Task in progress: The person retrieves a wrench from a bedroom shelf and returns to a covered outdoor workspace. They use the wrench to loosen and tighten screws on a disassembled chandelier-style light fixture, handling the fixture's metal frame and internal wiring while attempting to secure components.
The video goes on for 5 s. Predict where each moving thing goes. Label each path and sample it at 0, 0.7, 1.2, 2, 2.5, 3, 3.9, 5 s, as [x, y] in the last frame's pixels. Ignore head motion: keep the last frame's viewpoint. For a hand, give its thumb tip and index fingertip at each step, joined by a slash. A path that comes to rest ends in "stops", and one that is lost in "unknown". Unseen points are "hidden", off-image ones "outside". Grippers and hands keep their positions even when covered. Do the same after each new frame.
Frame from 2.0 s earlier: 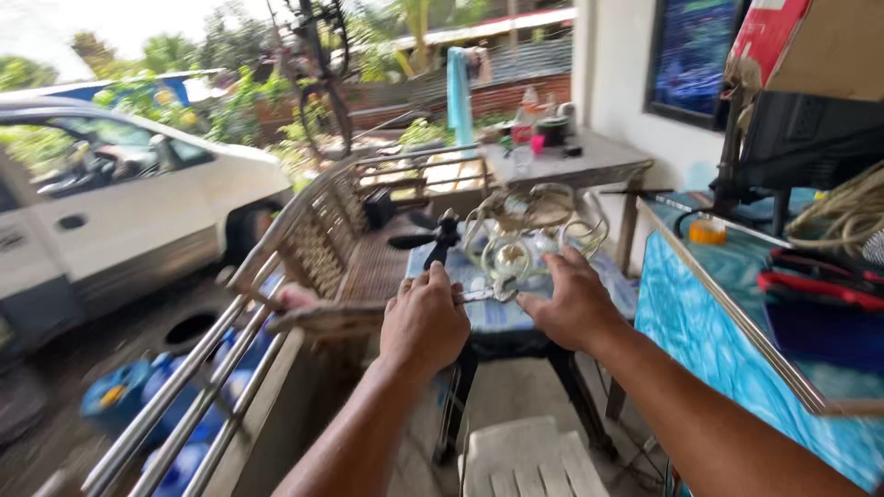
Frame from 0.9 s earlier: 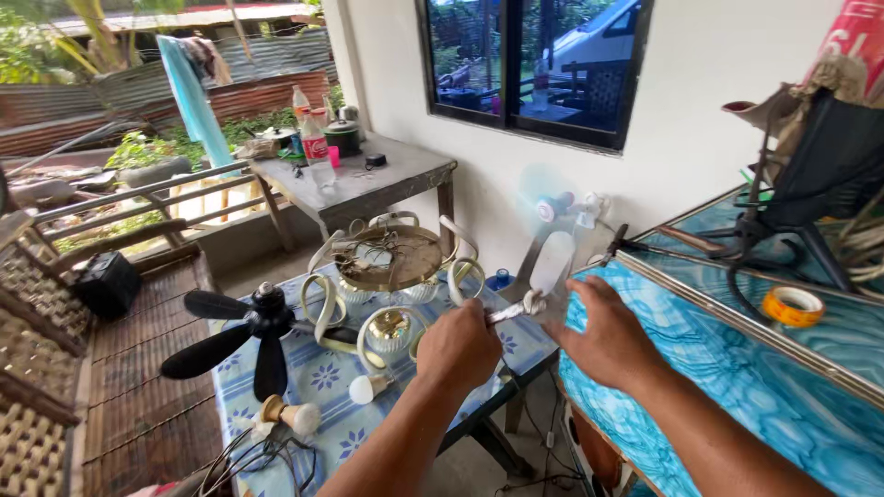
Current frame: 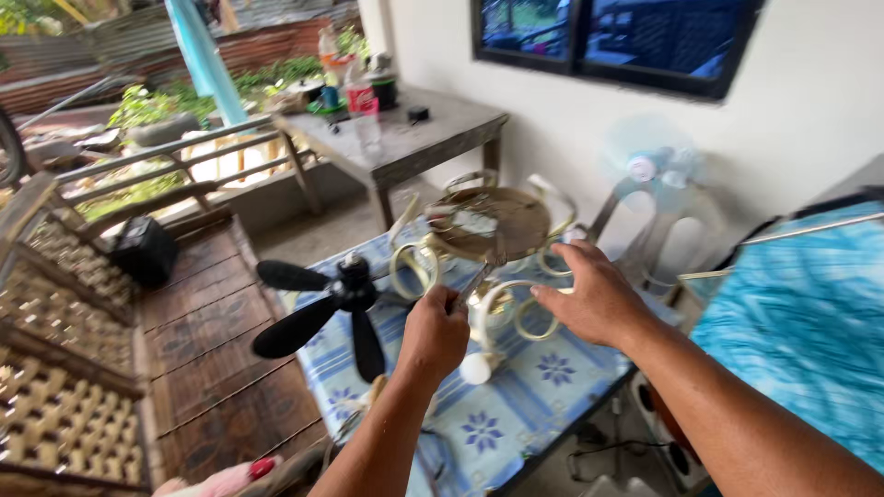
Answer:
silver wrench: [470, 287] [341, 279] [370, 269] [376, 293] [350, 306] [357, 300] [403, 252] [517, 349]
left hand: [462, 303]/[458, 305] [352, 296]/[358, 297] [376, 292]/[377, 292] [376, 314]/[376, 315] [355, 326]/[360, 326] [360, 323]/[363, 322] [405, 278]/[403, 284] [477, 333]/[474, 328]
right hand: [540, 291]/[560, 246] [437, 291]/[456, 253] [441, 295]/[462, 256] [462, 296]/[477, 256] [441, 311]/[459, 275] [441, 302]/[461, 268] [458, 279]/[466, 247] [520, 284]/[511, 284]

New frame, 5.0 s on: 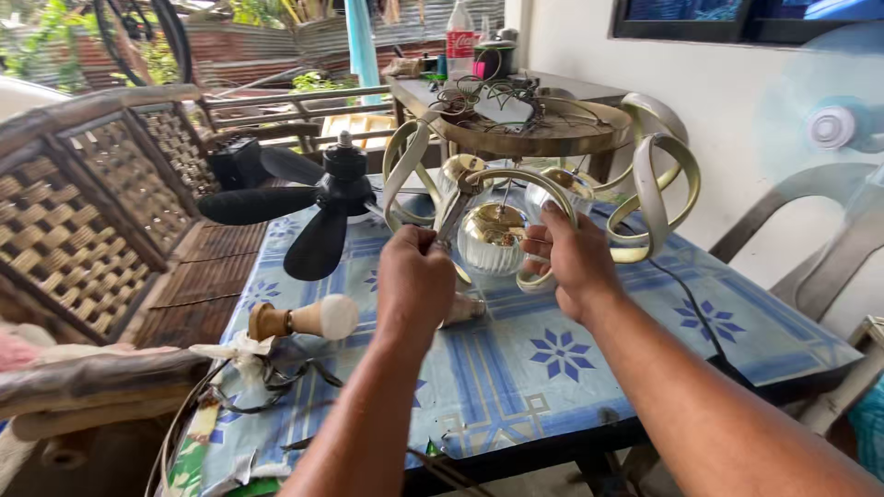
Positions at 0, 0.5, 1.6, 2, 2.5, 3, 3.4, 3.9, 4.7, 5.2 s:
silver wrench: [450, 220] [388, 255] [444, 282] [434, 288] stops
gold and white spiral chandelier: [532, 168] [520, 160] [515, 156] [515, 156] [515, 156] [514, 156] [487, 159] [488, 166] [491, 174] [493, 177]
wire bundle with white LED drivers: [495, 105] [495, 105] [495, 105] [495, 105] [495, 105] [495, 105] [454, 103] [452, 103] [455, 109] [458, 113]
left hand: [441, 240]/[443, 237] [384, 266]/[387, 273] [412, 278]/[412, 274] [370, 265]/[347, 231] [400, 257]/[363, 213] [518, 234]/[506, 227] [438, 231]/[435, 233] [405, 224]/[393, 220] [443, 216]/[425, 194] [447, 220]/[425, 204]
right hand: [550, 209]/[541, 217] [510, 206]/[496, 216] [450, 233]/[483, 178] [406, 256]/[415, 208] [439, 210]/[478, 155] [542, 176]/[569, 138] [583, 163]/[602, 176] [610, 205]/[586, 238] [484, 229]/[483, 228] [462, 217]/[493, 200]

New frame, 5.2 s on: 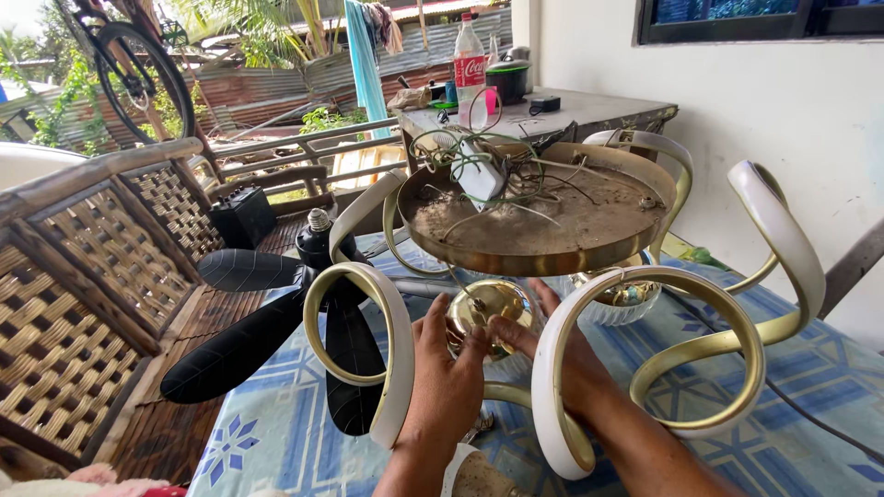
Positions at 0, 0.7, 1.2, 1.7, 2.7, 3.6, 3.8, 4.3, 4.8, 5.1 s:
left hand: [477, 327]/[444, 298] [442, 270]/[440, 261] [447, 261]/[452, 259] [445, 265]/[454, 268] [457, 263]/[452, 234] [433, 255]/[432, 260] [436, 256]/[440, 262] stops
right hand: [497, 322]/[533, 281] [496, 343]/[529, 282] [496, 330]/[524, 285] [466, 293]/[455, 270] [529, 242]/[508, 242] [462, 325]/[443, 290] [466, 323]/[451, 288] [461, 326]/[443, 291] [464, 316]/[447, 285] [461, 328]/[443, 291]

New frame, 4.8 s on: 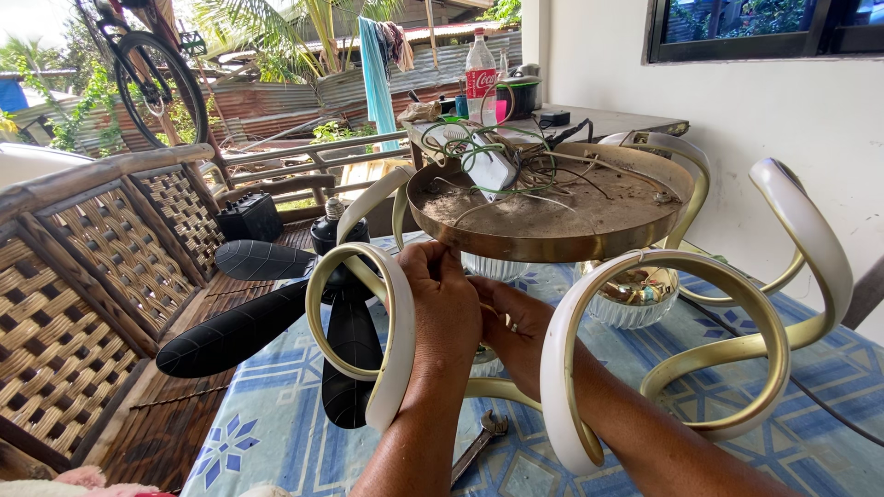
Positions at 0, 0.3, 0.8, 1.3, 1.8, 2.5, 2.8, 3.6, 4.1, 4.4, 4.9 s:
silver wrench: [472, 450] [472, 450] [472, 450] [472, 450] [472, 450] [472, 450] [504, 434] [472, 432] [459, 403] [535, 273] [505, 242]
gold and white spiral chandelier: [548, 257] [549, 256] [551, 257] [553, 256] [551, 256] [572, 261] [574, 261] stops
wire bundle with white LED drivers: [489, 166] [489, 166] [489, 165] [493, 164] [492, 166] [500, 161] [501, 158] stops
left hand: [447, 247]/[452, 257] [446, 247]/[450, 260] [444, 240]/[443, 247] [447, 247]/[439, 250] [449, 248]/[450, 254] [498, 333]/[489, 331] [482, 462]/[475, 440] [447, 495]/[446, 468] [456, 401]/[444, 423] [517, 299]/[525, 368] [499, 263]/[521, 320]
right hand: [475, 314]/[457, 282] [472, 325]/[454, 287] [472, 325]/[455, 288] [474, 323]/[455, 286] [473, 322]/[455, 283] [490, 350]/[486, 297] [550, 355]/[527, 327] outside/[583, 382] [576, 441]/[589, 358] [688, 246]/[719, 211] [675, 276]/[658, 271]

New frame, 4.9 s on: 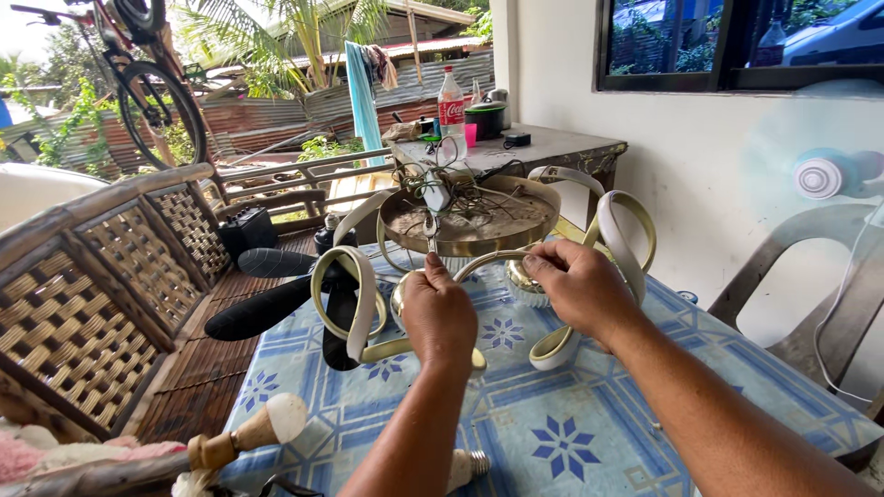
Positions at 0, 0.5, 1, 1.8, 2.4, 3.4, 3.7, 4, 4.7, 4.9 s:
silver wrench: [432, 242] [433, 241] [438, 213] [437, 228] [468, 207] [461, 240] [453, 227] [453, 213] [422, 168] [429, 168]
gold and white spiral chandelier: [472, 251] [467, 257] [472, 261] [471, 265] [470, 260] [470, 269] [470, 273] [475, 273] [483, 265] [481, 266]
wire bundle with white LED drivers: [437, 191] [437, 194] [442, 193] [448, 197] [456, 187] [440, 201] [444, 202] [452, 194] stops
left hand: [429, 254]/[447, 289] [432, 246]/[417, 253] [428, 225]/[425, 224] [420, 243]/[424, 234] [446, 217]/[449, 213] [449, 247]/[451, 243] [448, 232]/[442, 231] [447, 225]/[434, 227] [427, 179]/[416, 190] [438, 175]/[422, 190]
right hand: [526, 259]/[526, 257] [501, 215]/[506, 196] [488, 224]/[514, 205] [499, 211]/[508, 192] [482, 227]/[474, 160] [453, 192]/[460, 184] [459, 200]/[463, 202] [470, 184]/[467, 195] [470, 188]/[461, 182] [471, 188]/[463, 182]

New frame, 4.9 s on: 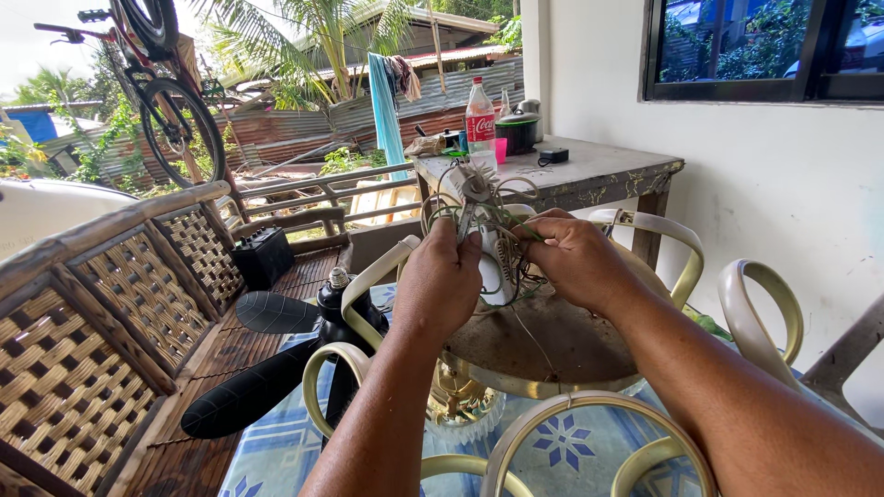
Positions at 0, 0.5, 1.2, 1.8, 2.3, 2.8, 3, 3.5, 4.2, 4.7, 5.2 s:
silver wrench: [466, 221] [482, 251] [476, 253] [469, 240] [452, 229] [448, 236] [446, 228] [453, 226] [474, 257] stops
left hand: [478, 233]/[455, 250] [518, 282]/[473, 276] [493, 275]/[455, 250] [488, 250]/[452, 224] [472, 245]/[471, 258] [456, 236]/[457, 268] [457, 230]/[459, 252] [467, 235]/[472, 257] [470, 248]/[464, 258] [503, 263]/[491, 253] [495, 249]/[483, 246]
right hand: [520, 245]/[509, 234] [534, 260]/[512, 247] [527, 263]/[530, 252] [525, 258]/[515, 232] [530, 237]/[530, 243] [556, 228]/[564, 252] [540, 296]/[542, 277] [485, 258]/[519, 240] [523, 262]/[506, 230] [522, 251]/[502, 238] [512, 246]/[510, 242]

